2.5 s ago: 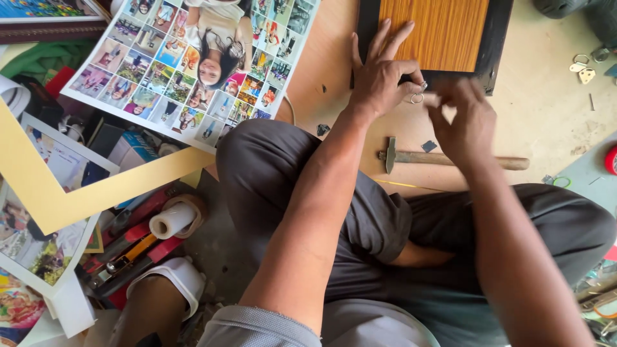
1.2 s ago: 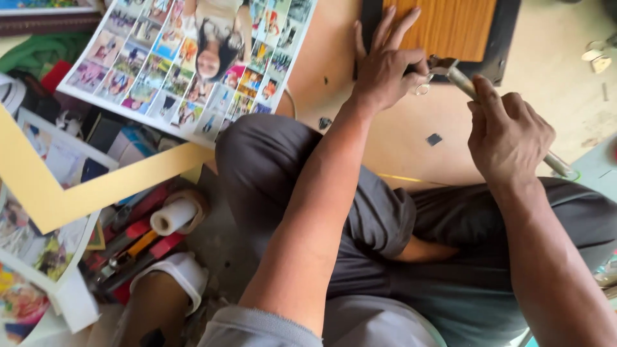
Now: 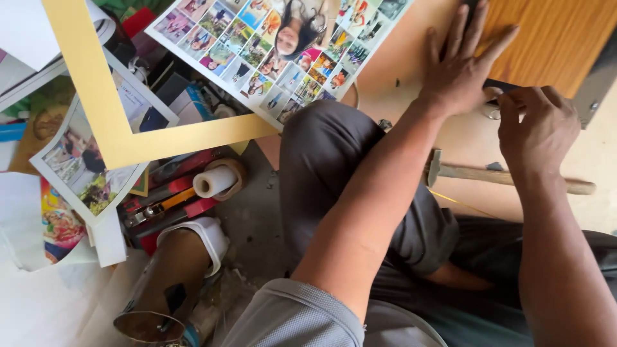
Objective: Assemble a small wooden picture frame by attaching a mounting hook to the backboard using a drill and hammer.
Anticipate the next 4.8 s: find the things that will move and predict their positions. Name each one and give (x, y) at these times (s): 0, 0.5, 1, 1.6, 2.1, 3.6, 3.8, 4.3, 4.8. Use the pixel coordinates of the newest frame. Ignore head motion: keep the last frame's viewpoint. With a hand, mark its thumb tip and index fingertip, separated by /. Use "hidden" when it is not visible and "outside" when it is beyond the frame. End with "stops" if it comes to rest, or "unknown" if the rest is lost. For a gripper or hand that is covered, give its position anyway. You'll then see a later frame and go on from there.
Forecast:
metal mounting hook with ring: (493, 108) (480, 118) (490, 113) (490, 113) (490, 113) (486, 113) stops
left hand: (494, 97)/(516, 26) (477, 101)/(513, 38) (484, 103)/(516, 34) (481, 103)/(518, 34) (477, 106)/(514, 36) (473, 122)/(497, 39) (473, 119)/(498, 40) (471, 119)/(496, 42) (473, 102)/(493, 50)
right hand: (502, 105)/(510, 102) (490, 104)/(501, 111) outside outside outside (494, 101)/(496, 100) (494, 102)/(496, 102) (491, 104)/(495, 104) (494, 102)/(500, 101)

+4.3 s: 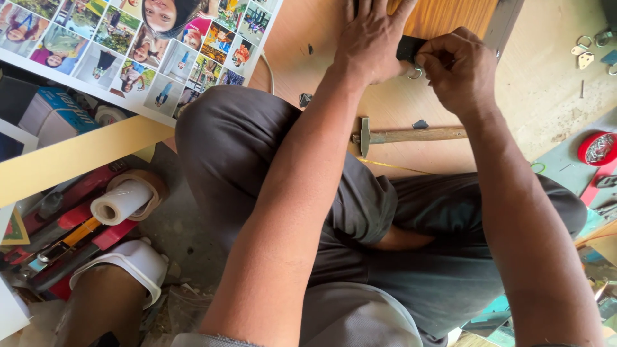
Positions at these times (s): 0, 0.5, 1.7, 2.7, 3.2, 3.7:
left hand: (405, 74)/outside (403, 56)/outside (410, 66)/(422, 41) (409, 81)/outside (414, 73)/outside (404, 63)/outside
right hand: (421, 56)/(424, 55) (423, 54)/(429, 52) (598, 27)/outside (504, 22)/(498, 30) (475, 29)/(476, 28) (427, 48)/(431, 48)

